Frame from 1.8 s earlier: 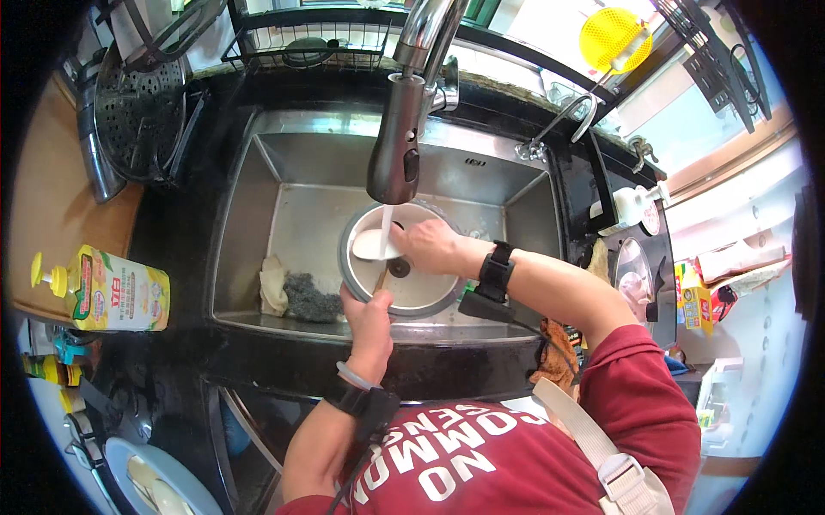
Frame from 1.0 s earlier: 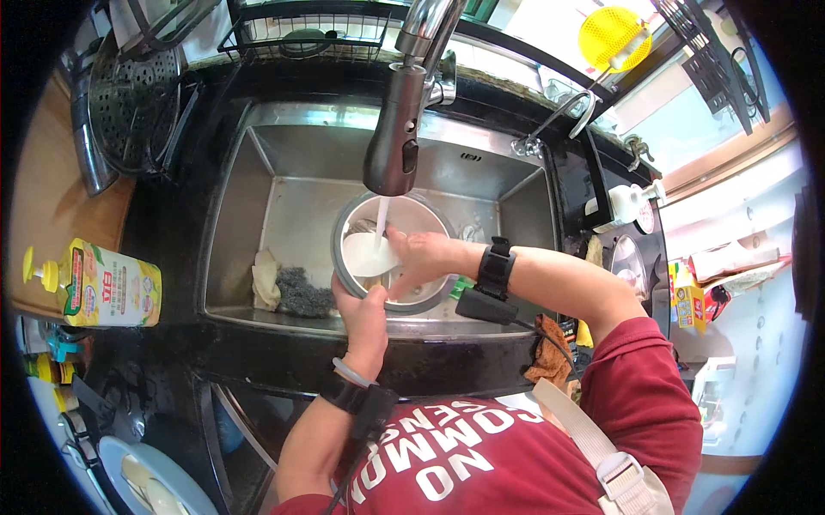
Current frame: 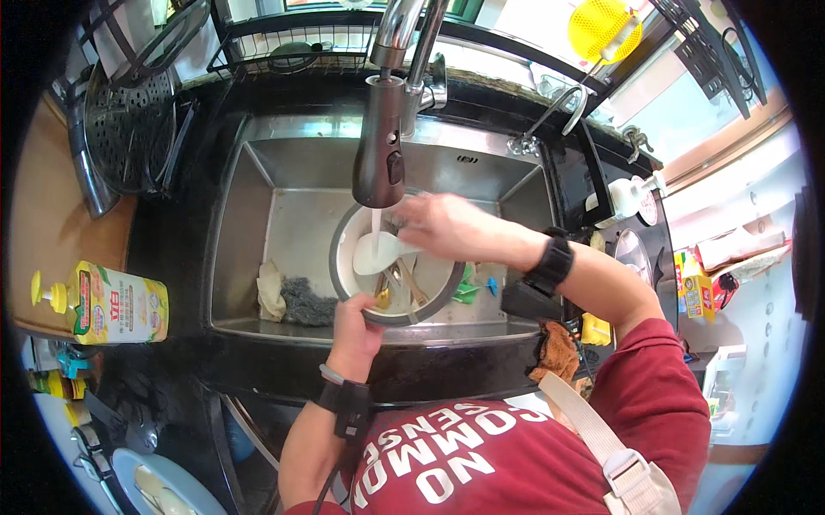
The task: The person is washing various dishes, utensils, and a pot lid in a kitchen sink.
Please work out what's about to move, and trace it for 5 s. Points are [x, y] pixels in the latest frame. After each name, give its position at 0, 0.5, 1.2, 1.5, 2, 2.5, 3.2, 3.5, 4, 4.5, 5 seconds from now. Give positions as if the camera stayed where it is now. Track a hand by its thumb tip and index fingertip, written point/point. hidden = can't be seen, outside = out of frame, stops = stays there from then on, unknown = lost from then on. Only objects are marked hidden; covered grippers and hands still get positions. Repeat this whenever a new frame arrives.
white bowl with grey rim holding utensils: [397, 257] [417, 281] [344, 232] [427, 225] [357, 270] [351, 276] [388, 250] [407, 275] [411, 255] [430, 261] [439, 275]
white rice paddle: [391, 248] [420, 273] [377, 220] [415, 246] [355, 282] [352, 284] [384, 273] [397, 279] [408, 259] [420, 279] [428, 279]
left hand: [373, 296]/[372, 275] [370, 302]/[382, 293] [305, 258]/[289, 235] [386, 248]/[384, 234] [326, 302]/[314, 270] [329, 305]/[316, 278] [343, 268]/[343, 256] [359, 268]/[360, 264] [356, 249]/[356, 246] [372, 248]/[377, 245] [372, 250]/[396, 249]
right hand: [406, 236]/[408, 218] [460, 220]/[458, 220] [406, 203]/[405, 188] [477, 188]/[478, 190] [443, 105]/[456, 101] [418, 140]/[423, 141] [449, 260]/[448, 245] [469, 266]/[469, 251] [485, 248]/[479, 239] [498, 271]/[492, 267] [500, 294]/[497, 284]

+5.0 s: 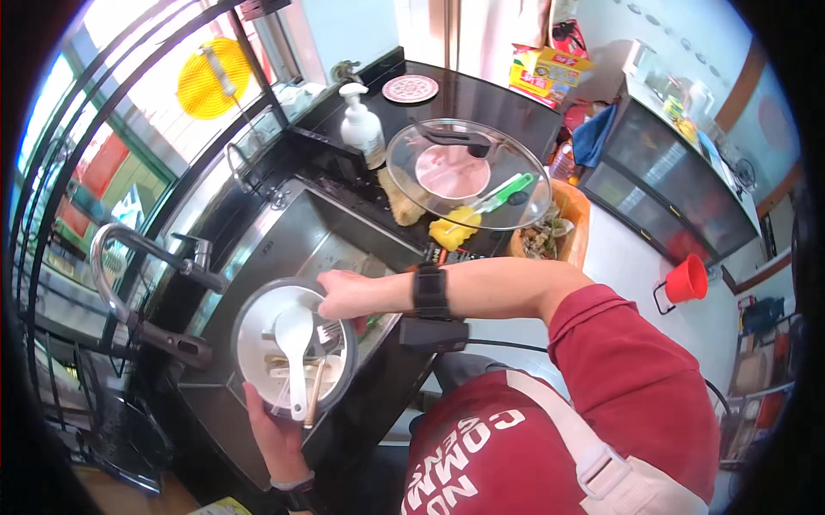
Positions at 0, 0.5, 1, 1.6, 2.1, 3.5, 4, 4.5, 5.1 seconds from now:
white bowl with grey rim holding utensils: [294, 348] [327, 214] [492, 93] stops
white rice paddle: [295, 355] [321, 229] [487, 90] stops
left hand: [242, 381]/[263, 361] [238, 323]/[266, 289] [366, 264]/[366, 259] [354, 304]/[353, 296] [365, 322]/[348, 315] [638, 250]/[640, 228] [651, 223]/[646, 209] [654, 253]/[647, 242] [627, 280]/[618, 277]
right hand: [333, 315]/[336, 306] [387, 170]/[381, 173] [517, 100]/[515, 102] [495, 119]/[496, 112] [532, 172]/[531, 159] [665, 364]/[663, 366] [687, 323]/[686, 325] [681, 292]/[680, 295] [654, 287]/[656, 290]

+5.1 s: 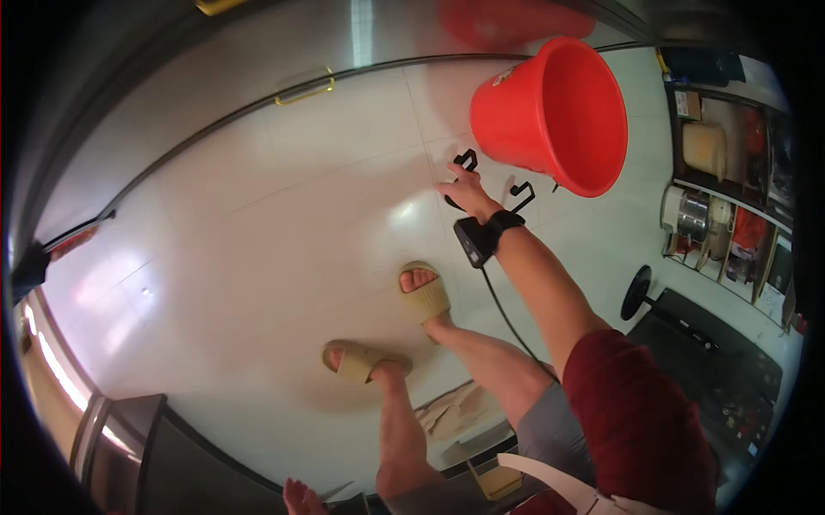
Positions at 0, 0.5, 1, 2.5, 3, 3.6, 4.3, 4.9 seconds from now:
black U-shaped metal hook rack: [490, 191] [431, 277] outside outside outside outside outside outside
left hand: [311, 491]/[293, 479] [343, 486]/[320, 467] unknown
right hand: [441, 187]/[454, 170] [469, 228]/[458, 223] outside unknown

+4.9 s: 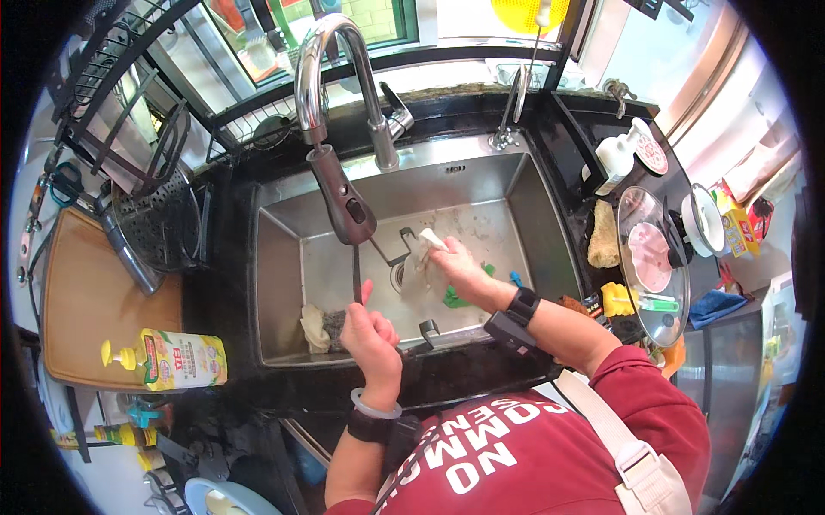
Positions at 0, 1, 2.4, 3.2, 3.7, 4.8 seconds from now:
black U-shaped metal hook rack: [370, 277] [385, 249] [418, 279] [419, 281] [435, 310] [438, 260]
thin white dishcloth: [423, 255] [457, 254] [455, 272] [471, 273] [475, 307] [447, 247]
left hand: [349, 300]/[372, 283] [363, 287]/[364, 282] [382, 311]/[382, 307] [389, 319]/[387, 313] [416, 332]/[411, 320] [388, 281]/[399, 300]
right hand: [429, 253]/[432, 248] [453, 256]/[442, 242] [455, 281]/[456, 275] [464, 260]/[454, 258] [475, 292]/[461, 286] [417, 292]/[417, 279]

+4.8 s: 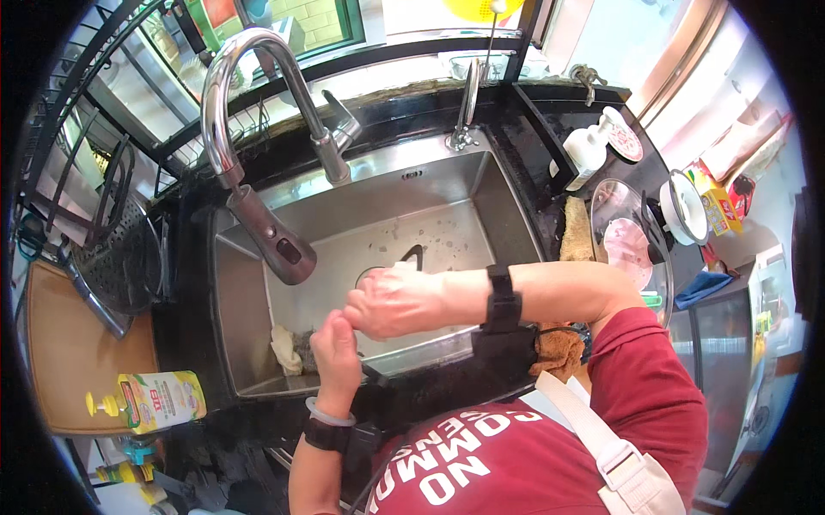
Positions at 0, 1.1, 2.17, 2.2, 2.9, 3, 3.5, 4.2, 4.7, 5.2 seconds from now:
black U-shaped metal hook rack: [393, 283] [336, 260] [381, 296] [381, 294] [337, 255] [339, 256] [372, 285] [364, 282] [358, 285] [358, 286]
thin white dishcloth: [402, 268] [444, 231] [419, 302] [427, 299] [409, 268] [406, 269] [415, 293] [418, 302] [469, 287] [433, 293]
left hand: [341, 312]/[357, 328] [293, 305]/[308, 317] [367, 301]/[360, 306] [365, 301]/[358, 308] [293, 287]/[308, 302] [291, 284]/[307, 302] [316, 290]/[312, 290] [335, 294]/[340, 291] [330, 290]/[338, 285] [335, 292]/[338, 284]
right hand: [375, 317]/[373, 304] [435, 230]/[432, 231] [426, 295]/[417, 284] [431, 291]/[423, 281] [403, 267]/[404, 252] [404, 271]/[409, 254] [428, 307]/[418, 297] [443, 314]/[429, 308] [480, 280]/[478, 264] [425, 292]/[421, 287]

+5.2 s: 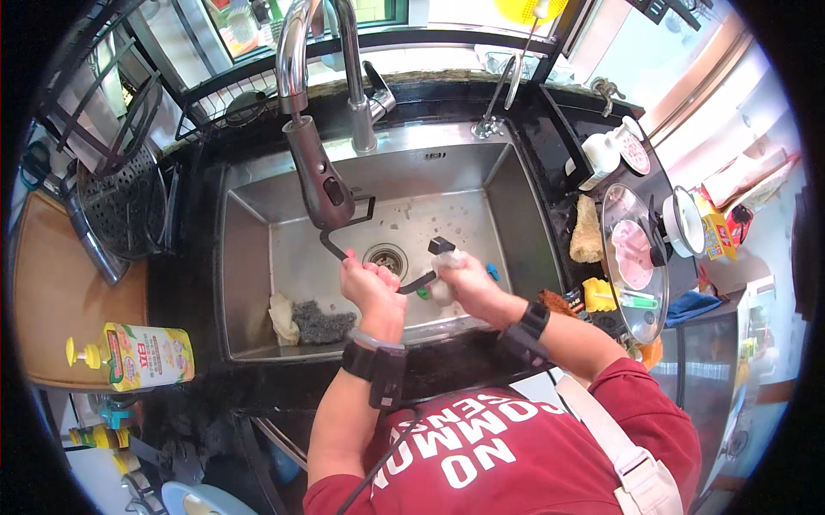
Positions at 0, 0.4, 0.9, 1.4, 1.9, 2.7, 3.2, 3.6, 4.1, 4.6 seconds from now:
black U-shaped metal hook rack: [374, 255] [365, 261] [361, 260] [340, 260] [356, 251] [356, 278] hidden hidden hidden [336, 261]
thin white dishcloth: [446, 270] [426, 258] [417, 265] [412, 267] [407, 269] [490, 207] [505, 167] [462, 206] [417, 246] [382, 276]
left hand: [350, 257]/[353, 251] [345, 264]/[348, 255] [346, 249]/[362, 245] [373, 260]/[392, 271] [387, 261]/[401, 277] [341, 266]/[364, 282] [335, 280]/[358, 294] [339, 283]/[361, 292] [330, 285]/[350, 290] [312, 275]/[338, 282]
right hand: [439, 268]/[435, 264] [438, 257]/[448, 242] [427, 276]/[435, 265] [415, 285]/[421, 280] [404, 271]/[410, 275] [451, 250]/[448, 241] [444, 305]/[427, 292] [443, 305]/[421, 291] [432, 287]/[409, 261] [399, 290]/[394, 271]

